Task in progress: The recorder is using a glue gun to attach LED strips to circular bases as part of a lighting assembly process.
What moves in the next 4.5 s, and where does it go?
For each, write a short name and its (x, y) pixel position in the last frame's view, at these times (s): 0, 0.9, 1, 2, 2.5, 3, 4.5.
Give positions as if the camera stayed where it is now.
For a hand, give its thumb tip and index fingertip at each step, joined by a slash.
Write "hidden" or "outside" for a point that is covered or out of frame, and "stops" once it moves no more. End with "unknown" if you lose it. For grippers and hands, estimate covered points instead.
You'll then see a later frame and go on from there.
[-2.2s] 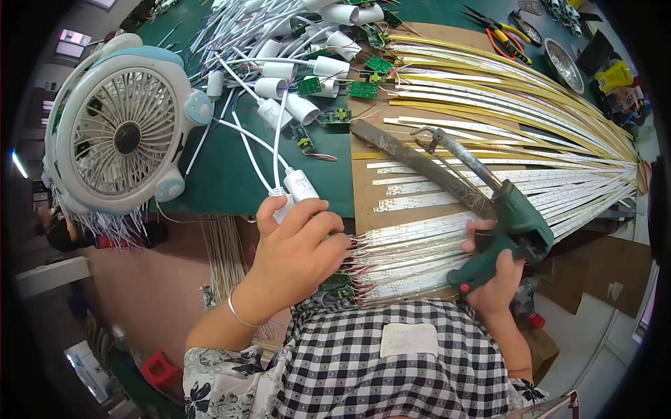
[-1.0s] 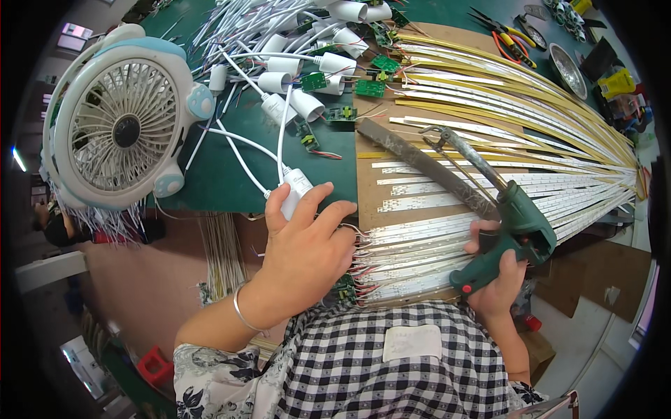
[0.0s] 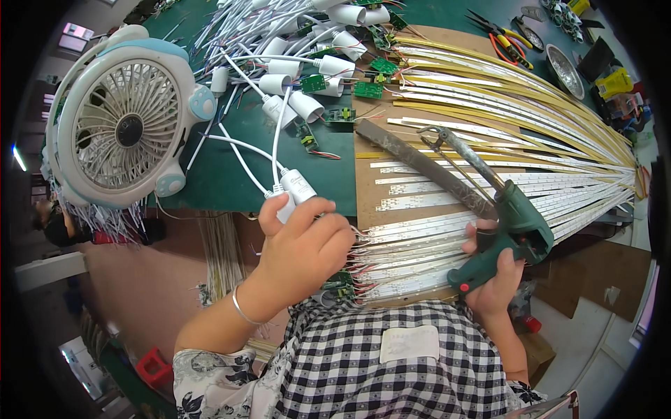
green soldering gun: (517, 217) (479, 289) (479, 289) (482, 293) (485, 291) (495, 283) (494, 279)
right hand: (507, 247)/(502, 212) (469, 316)/(469, 287) (468, 316)/(468, 288) (465, 318)/(463, 297) (470, 318)/(467, 291) (481, 316)/(475, 275) (484, 311)/(479, 266)

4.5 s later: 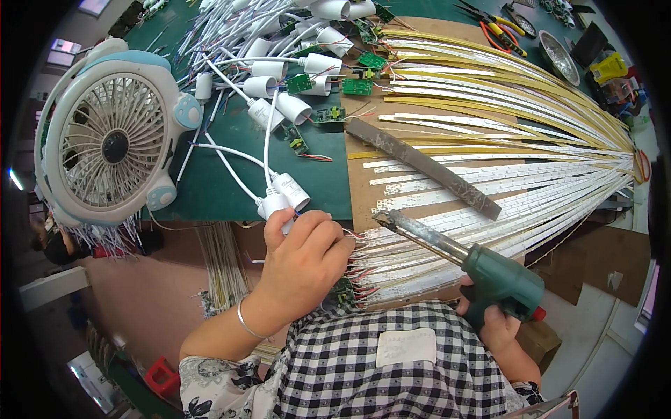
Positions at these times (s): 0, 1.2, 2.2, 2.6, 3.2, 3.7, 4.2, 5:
green soldering gun: (497, 275) (510, 265) (514, 259) (510, 253) (514, 249) (508, 253) (499, 267) (490, 269)
white lamp socket with cable and circuit board: (291, 193) (287, 198) (274, 228) (267, 222) stops
white lamp socket with cable and circuit board: (275, 207) (273, 219) (270, 258) (262, 246) stops
white lamp socket with cable and circuit board: (265, 115) (265, 115) (265, 115) (254, 122) (275, 159) (284, 171) (291, 174) (291, 175)
left hand: (339, 250)/(347, 246) (285, 203)/(281, 174) (268, 237)/(268, 216) (282, 179)/(283, 163) (336, 209)/(336, 196) (343, 218)/(347, 214) (351, 219)/(356, 215) (353, 219)/(360, 214)
right hand: (488, 309)/(481, 263) (502, 302)/(490, 260) (505, 293)/(496, 251) (503, 287)/(492, 248) (505, 281)/(497, 245) (499, 285)/(494, 244) (489, 298)/(485, 255) (478, 299)/(473, 269)

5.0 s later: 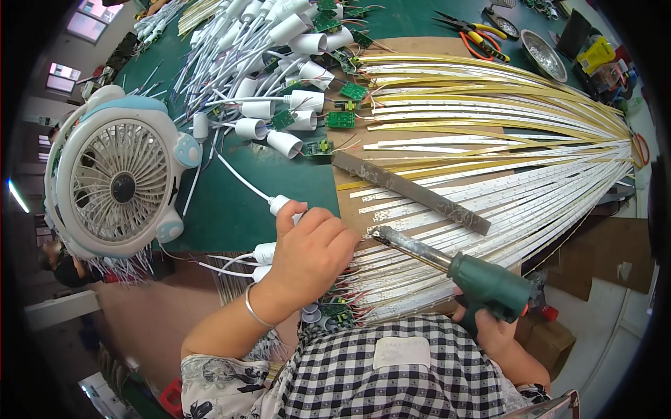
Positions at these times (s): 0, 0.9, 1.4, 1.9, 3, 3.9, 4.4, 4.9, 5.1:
right hand: (473, 312)/(467, 283) (463, 314)/(461, 297) (460, 312)/(458, 297) (462, 312)/(458, 298) (470, 315)/(469, 284) (467, 313)/(465, 291) (460, 309)/(457, 294) (480, 311)/(474, 283) (480, 321)/(481, 271)

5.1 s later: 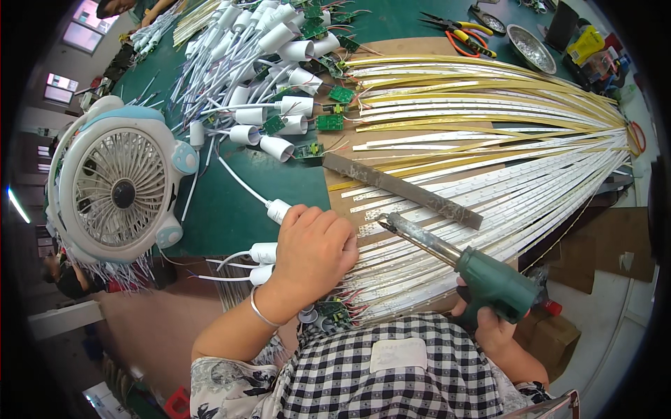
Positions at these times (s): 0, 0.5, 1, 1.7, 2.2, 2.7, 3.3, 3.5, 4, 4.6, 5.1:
green soldering gun: (492, 280) (505, 281) (510, 266) (513, 258) (501, 262) (493, 278) (482, 284) (478, 283) (473, 282) (474, 286) (492, 287)
white lamp socket with cable and circuit board: (281, 213) (280, 232) (273, 234) (263, 238) stops
white lamp socket with cable and circuit board: (277, 148) (277, 148) (277, 148) (269, 143) (284, 183) (293, 209) stops
left hand: (347, 237)/(344, 239) (345, 253)/(342, 255) (320, 243)/(309, 224) (340, 146)/(335, 141) (339, 235)/(343, 227) (346, 255)/(357, 243) (342, 249)/(351, 239) stops
right hand: (477, 316)/(476, 266) (493, 312)/(494, 262) (502, 300)/(496, 258) (505, 290)/(498, 251) (491, 294)/(486, 254) (481, 310)/(477, 266) (469, 310)/(461, 292) (465, 310)/(459, 290) (457, 311)/(454, 297) (458, 314)/(455, 302) (464, 312)/(458, 301)

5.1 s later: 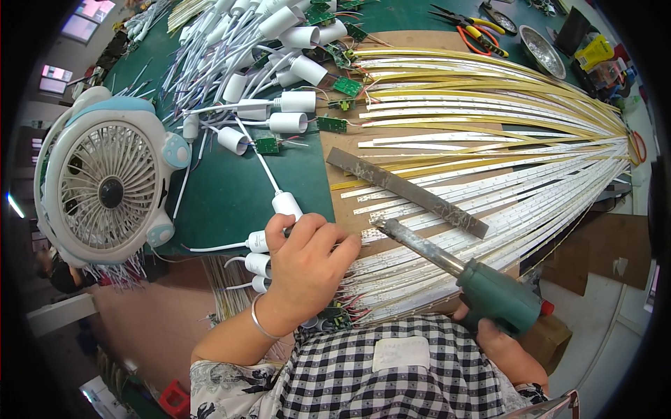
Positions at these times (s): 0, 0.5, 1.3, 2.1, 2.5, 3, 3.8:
green soldering gun: (493, 292) (473, 292) (485, 291) (480, 291) (480, 291) (477, 294) (485, 296)
right hand: (464, 317)/(458, 305) (456, 323)/(459, 296) (474, 313)/(470, 290) (473, 312)/(469, 288) (477, 311)/(468, 287) (459, 326)/(462, 299) (459, 323)/(460, 302)

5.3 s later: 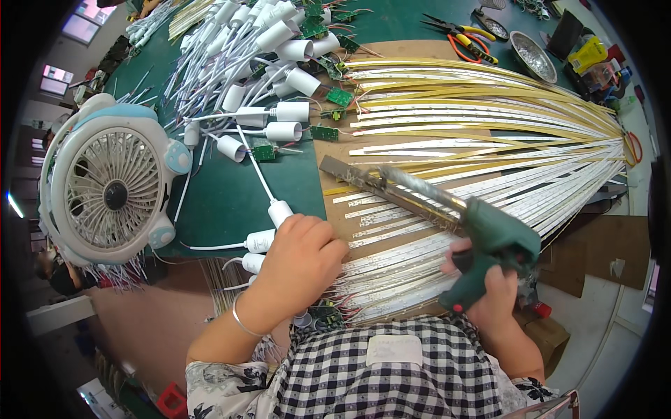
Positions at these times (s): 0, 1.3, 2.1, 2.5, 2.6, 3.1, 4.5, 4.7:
green soldering gun: (496, 230) (512, 185) (526, 166) (525, 162) (522, 163) (522, 169) (482, 267) (481, 269)
white lamp socket with cable and circuit board: (281, 215) hidden hidden (264, 247) stops
white lamp socket with cable and circuit board: (232, 149) (232, 149) (232, 149) (232, 149) (232, 149) (219, 156) (276, 183) (276, 182)
flat grey metal bar: (396, 197) (395, 188) (410, 179) (403, 174) (401, 175) (405, 176) stops
white LED strip: hidden (444, 210) (439, 212) (438, 214) (443, 232) (439, 236) stops
left hand: (335, 263)/(344, 245) (310, 264)/(301, 246) (345, 171)/(356, 147) (346, 288)/(358, 242) (354, 305)/(365, 261) (271, 189)/(275, 175) (338, 233)/(337, 229) (339, 231)/(338, 227)
right hand: (493, 267)/(472, 226) (516, 216)/(493, 188) (533, 195)/(508, 168) (530, 192)/(507, 167) (529, 196)/(506, 169) (532, 203)/(508, 178) (476, 296)/(465, 258) (474, 302)/(462, 262)

